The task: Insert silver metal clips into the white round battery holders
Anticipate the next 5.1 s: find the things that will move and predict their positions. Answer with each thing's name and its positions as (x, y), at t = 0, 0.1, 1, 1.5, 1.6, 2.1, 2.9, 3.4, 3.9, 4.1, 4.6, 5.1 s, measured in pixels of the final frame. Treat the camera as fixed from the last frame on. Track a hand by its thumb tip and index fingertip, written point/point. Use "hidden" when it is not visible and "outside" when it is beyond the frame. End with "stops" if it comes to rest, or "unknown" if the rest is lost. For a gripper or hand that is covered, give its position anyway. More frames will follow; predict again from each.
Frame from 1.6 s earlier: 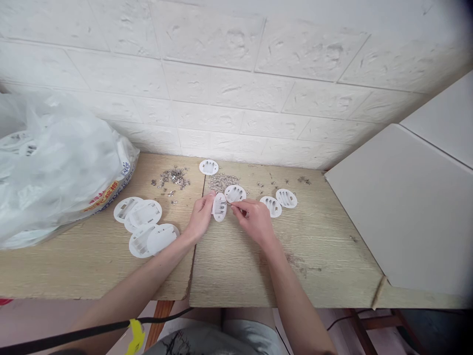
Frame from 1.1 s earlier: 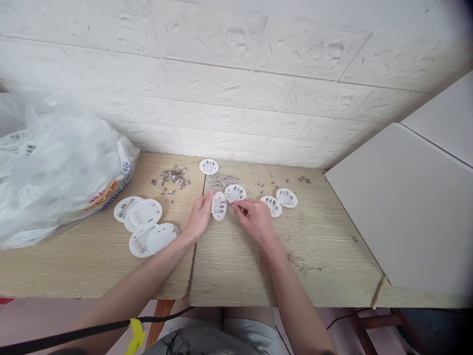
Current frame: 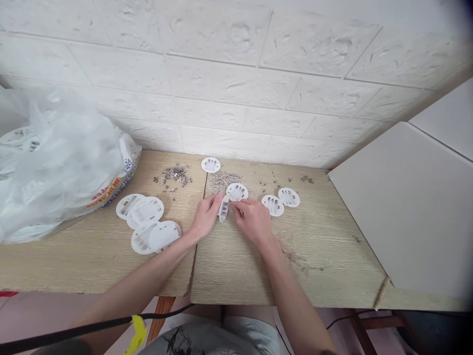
white round battery holder: (224, 208) (223, 206) (222, 206) (223, 209) (223, 209) (223, 209) (225, 205) (223, 249) (225, 269) (225, 268) (228, 262) (272, 251)
small thin screwdriver: (233, 203) (235, 204) (235, 205) (235, 207) (234, 206) hidden hidden (241, 260) (289, 288) (296, 289) hidden hidden
left hand: (223, 193)/(220, 209) (221, 191)/(217, 209) (220, 190)/(217, 208) (223, 193)/(218, 210) (223, 194)/(219, 211) (223, 195)/(221, 211) (219, 189)/(229, 192) (217, 235)/(224, 235) (222, 251)/(224, 254) (220, 252)/(223, 255) (222, 245)/(226, 246) (216, 242)/(220, 231)
right hand: (235, 206)/(231, 210) (237, 205)/(234, 210) (237, 206)/(234, 211) (239, 208)/(236, 215) (239, 209)/(236, 217) (238, 212)/(231, 214) (236, 199)/(237, 203) (235, 251)/(225, 240) (275, 274)/(264, 265) (284, 275)/(273, 268) (256, 268)/(256, 250) (283, 250)/(282, 240)

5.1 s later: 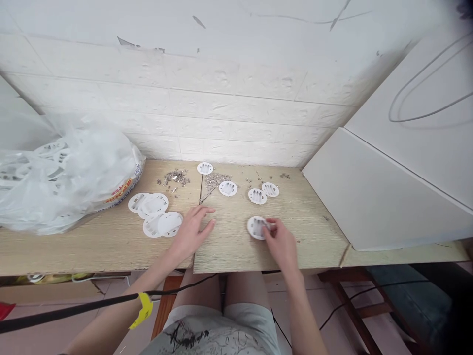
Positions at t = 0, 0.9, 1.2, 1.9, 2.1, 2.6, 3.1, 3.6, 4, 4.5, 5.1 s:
white round battery holder: (258, 228) (330, 226) stops
white round battery holder: (228, 188) (228, 188) (230, 194) (233, 201) (232, 202) (233, 201) (227, 195) (213, 195) (215, 195) (216, 198) (220, 201)
small thin screwdriver: hidden hidden hidden (244, 187) (244, 187) (244, 187) (242, 188) (234, 195) (235, 194) (236, 190) (236, 189)
left hand: (213, 220)/(216, 213) (221, 199)/(229, 189) (224, 199)/(229, 192) (231, 207)/(233, 199) (230, 204)/(232, 192) (233, 211)/(234, 190) (226, 197)/(222, 181) (217, 186)/(218, 184) (219, 189)/(219, 184) (220, 195)/(216, 179) (225, 195)/(222, 191)
right hand: (266, 227)/(266, 221) (251, 184)/(251, 184) (252, 184)/(249, 186) (242, 185)/(238, 184) (243, 186)/(238, 181) (242, 184)/(237, 183) (237, 185)/(233, 183) (227, 195)/(222, 194) (228, 194)/(223, 193) (228, 191)/(227, 188) (227, 191)/(227, 188)

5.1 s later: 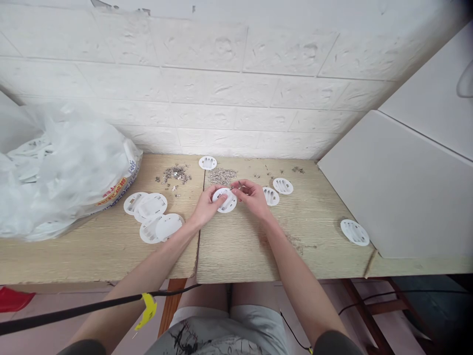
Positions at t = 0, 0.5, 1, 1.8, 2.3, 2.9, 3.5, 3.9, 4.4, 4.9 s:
white round battery holder: (225, 200) (222, 196) (218, 199) (216, 200) (214, 200) (221, 195) (225, 201) stops
small thin screwdriver: (242, 188) (244, 184) (238, 196) (233, 198) (231, 202) (248, 183) (237, 192) stops
left hand: (230, 195)/(227, 190) (227, 197)/(225, 194) (225, 197)/(223, 198) (222, 196)/(221, 198) (223, 196)/(221, 199) (223, 191)/(226, 186) (228, 196)/(229, 190) (229, 196)/(231, 195) (223, 193)/(228, 196) (224, 192)/(228, 199)
right hand: (233, 191)/(232, 187) (234, 189)/(233, 186) (227, 198)/(225, 197) (225, 199)/(223, 201) (225, 202)/(220, 203) (240, 183)/(239, 181) (231, 191)/(229, 191) (230, 193)/(227, 195) stops

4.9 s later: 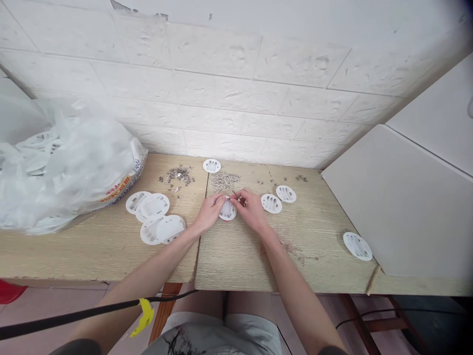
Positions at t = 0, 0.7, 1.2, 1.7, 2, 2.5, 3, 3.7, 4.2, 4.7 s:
white round battery holder: (227, 208) (226, 209) (228, 208) (228, 208) (229, 210) (227, 208) (226, 209) (234, 198) (235, 199) (234, 204)
small thin screwdriver: (239, 199) (240, 199) (242, 200) (239, 200) (238, 200) (239, 199) (238, 199) (248, 205) (248, 202) (247, 207)
left hand: (228, 197)/(231, 204) (231, 199)/(231, 202) (230, 197)/(232, 199) (230, 196)/(233, 197) (232, 199)/(234, 200) (233, 201)/(232, 200) (231, 201)/(231, 201) (234, 201)/(237, 187) (234, 195)/(239, 194) (234, 198)/(239, 199)
right hand: (232, 199)/(231, 201) (228, 200)/(232, 200) (232, 199)/(234, 200) (235, 198)/(235, 202) (235, 200)/(235, 204) (233, 199)/(233, 200) (229, 200)/(231, 198) (238, 191)/(243, 194) (243, 200)/(237, 199) (245, 208)/(236, 205)

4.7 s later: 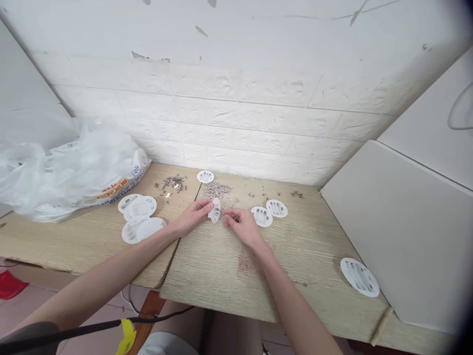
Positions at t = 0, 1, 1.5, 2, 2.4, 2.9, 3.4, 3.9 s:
left hand: (214, 203)/(222, 206) (218, 205)/(226, 206) (220, 206)/(227, 204) (219, 208)/(227, 203) (219, 207)/(227, 202) (221, 210)/(227, 204) (214, 197)/(221, 203) (216, 202)/(222, 206)

